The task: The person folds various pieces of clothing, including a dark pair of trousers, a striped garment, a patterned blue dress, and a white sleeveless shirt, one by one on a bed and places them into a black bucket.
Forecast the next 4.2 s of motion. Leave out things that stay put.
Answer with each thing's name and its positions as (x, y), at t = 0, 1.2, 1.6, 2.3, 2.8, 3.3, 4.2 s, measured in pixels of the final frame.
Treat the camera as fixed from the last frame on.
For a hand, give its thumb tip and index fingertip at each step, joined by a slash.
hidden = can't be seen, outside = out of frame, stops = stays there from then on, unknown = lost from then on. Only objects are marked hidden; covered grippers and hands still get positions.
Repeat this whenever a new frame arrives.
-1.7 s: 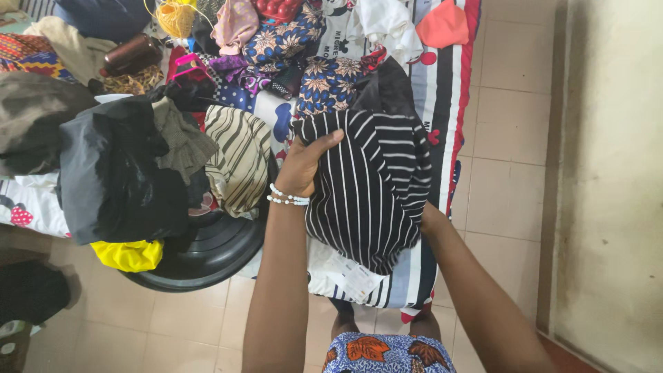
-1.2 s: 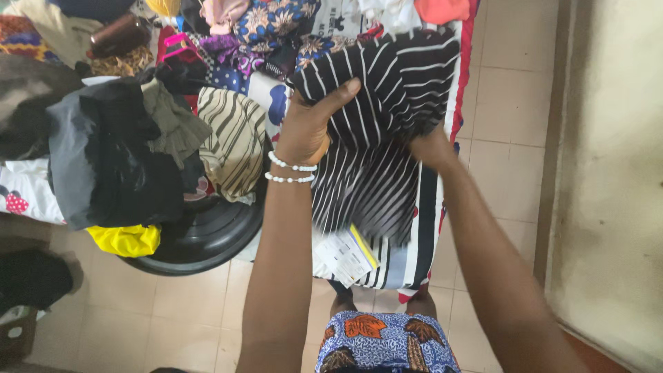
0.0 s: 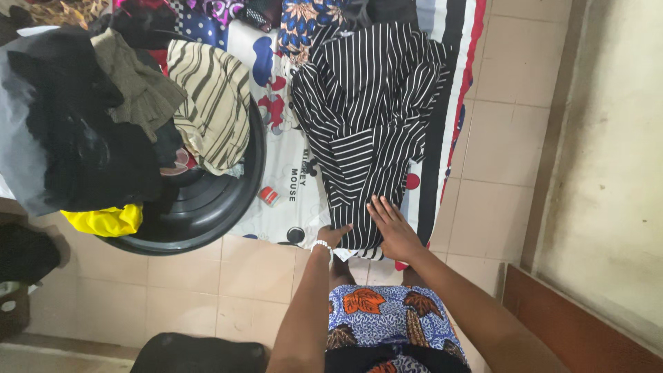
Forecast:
black and white striped garment: (368, 130) (375, 137) (375, 134) (382, 143) (386, 152) (388, 146) (388, 174)
left hand: (352, 226)/(343, 229) (349, 182)/(341, 175) (357, 192)/(350, 166) (353, 159)/(351, 149) (390, 185)/(386, 163) (385, 196)/(377, 166) (368, 226)/(376, 197)
right hand: (388, 242)/(369, 204) (398, 165)/(401, 151) (378, 205)/(372, 177) (372, 219)/(371, 186) (423, 161)/(420, 142) (387, 186)/(389, 153) (379, 190)/(377, 186)

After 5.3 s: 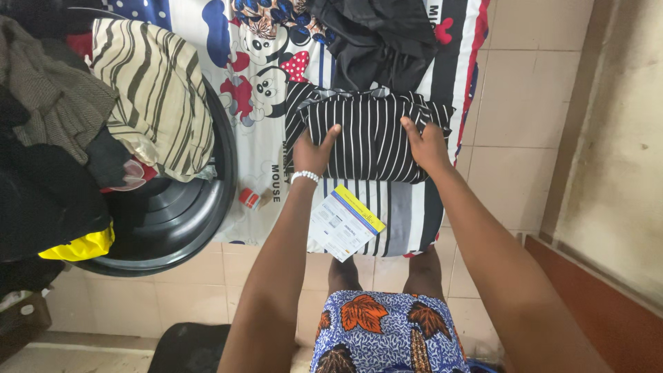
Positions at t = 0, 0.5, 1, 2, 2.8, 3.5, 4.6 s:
black and white striped garment: (369, 137) (374, 141) (362, 151) (357, 155) (367, 133) (373, 145) (364, 171)
left hand: (341, 130)/(314, 129) (341, 129)/(306, 126) (343, 125)/(325, 118) (325, 123)/(307, 125) (313, 167)/(339, 165) (365, 76)/(355, 82) (352, 173)/(339, 154)
right hand: (401, 121)/(418, 140) (405, 141)/(428, 129) (395, 165)/(392, 158) (381, 147)/(381, 144) (398, 137)/(400, 125) (404, 145)/(399, 131) (399, 152)/(383, 157)

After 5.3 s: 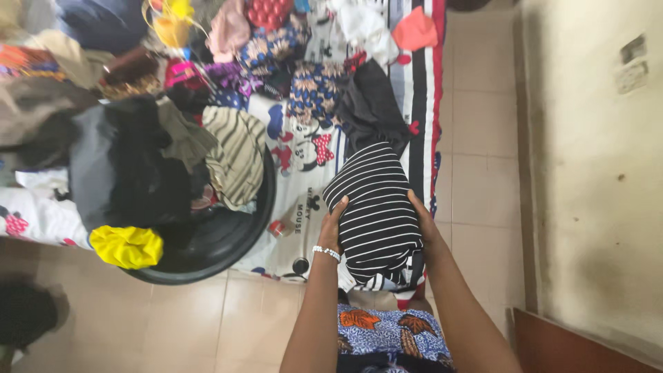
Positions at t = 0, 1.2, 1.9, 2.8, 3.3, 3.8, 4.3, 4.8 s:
black and white striped garment: (375, 210) outside outside outside outside outside outside hidden
left hand: (345, 200)/(348, 200) (613, 174)/(583, 176) outside outside outside outside unknown
right hand: (411, 193)/(394, 195) outside outside outside outside outside unknown

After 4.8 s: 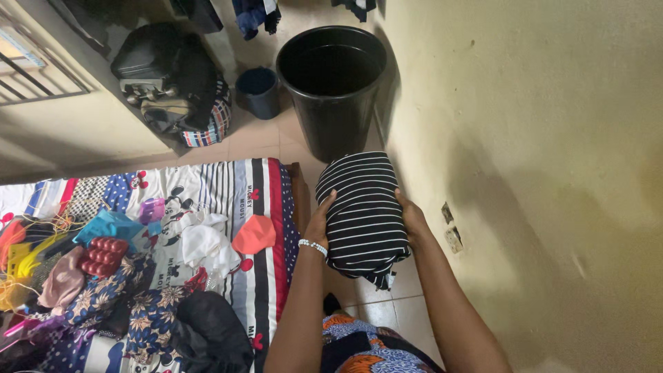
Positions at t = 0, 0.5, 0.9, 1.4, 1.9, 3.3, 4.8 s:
black and white striped garment: (363, 214) (359, 205) (354, 201) (340, 208) (344, 205) (333, 192) (347, 161)
left hand: (333, 192)/(342, 197) (324, 166)/(336, 172) (314, 156)/(323, 167) (301, 160)/(312, 168) (309, 154)/(320, 164) (308, 156)/(311, 166) (347, 122)/(346, 133)
right hand: (397, 191)/(386, 200) (381, 170)/(372, 180) (369, 163)/(362, 174) (354, 167)/(348, 177) (361, 167)/(353, 176) (356, 156)/(345, 163) (382, 130)/(383, 145)

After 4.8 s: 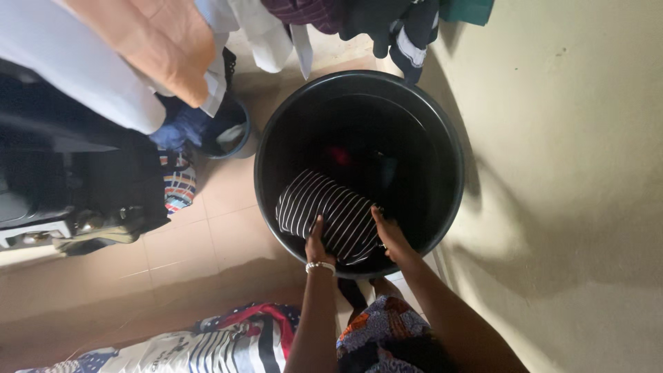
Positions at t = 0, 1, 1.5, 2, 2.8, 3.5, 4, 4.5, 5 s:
black and white striped garment: (329, 216) (371, 165) (374, 170) (349, 210) (349, 210) (349, 210) (349, 210) hidden hidden
left hand: (320, 216)/(322, 220) (375, 155)/(367, 156) (365, 168)/(363, 168) (347, 195)/(349, 190) (267, 245)/(267, 236) outside/(238, 367) outside outside unknown
right hand: (373, 208)/(378, 222) (410, 156)/(428, 157) (393, 155)/(415, 159) (373, 187)/(372, 188) (250, 237)/(249, 250) outside outside outside unknown

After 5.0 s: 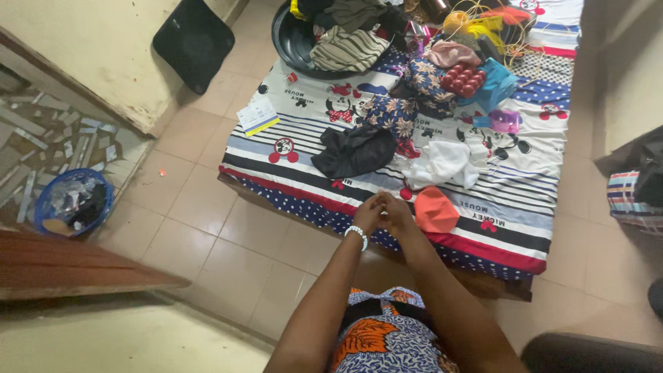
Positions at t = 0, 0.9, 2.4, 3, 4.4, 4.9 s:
plain black garment: (354, 151) (354, 151) (352, 106) (341, 49) (332, 31) (332, 31)
blue floral patterned dress: (391, 116) (391, 116) (391, 116) (391, 116) (385, 94) (369, 83)
left hand: (385, 205)/(386, 193) (347, 162)/(346, 153) (349, 97)/(352, 104) (346, 70)/(344, 75) (358, 73)/(350, 68) (351, 53)/(357, 58)
right hand: (383, 193)/(378, 200) (344, 145)/(339, 156) (350, 89)/(353, 93) (397, 95)/(398, 101) (372, 67)/(375, 61) (362, 62)/(361, 65)

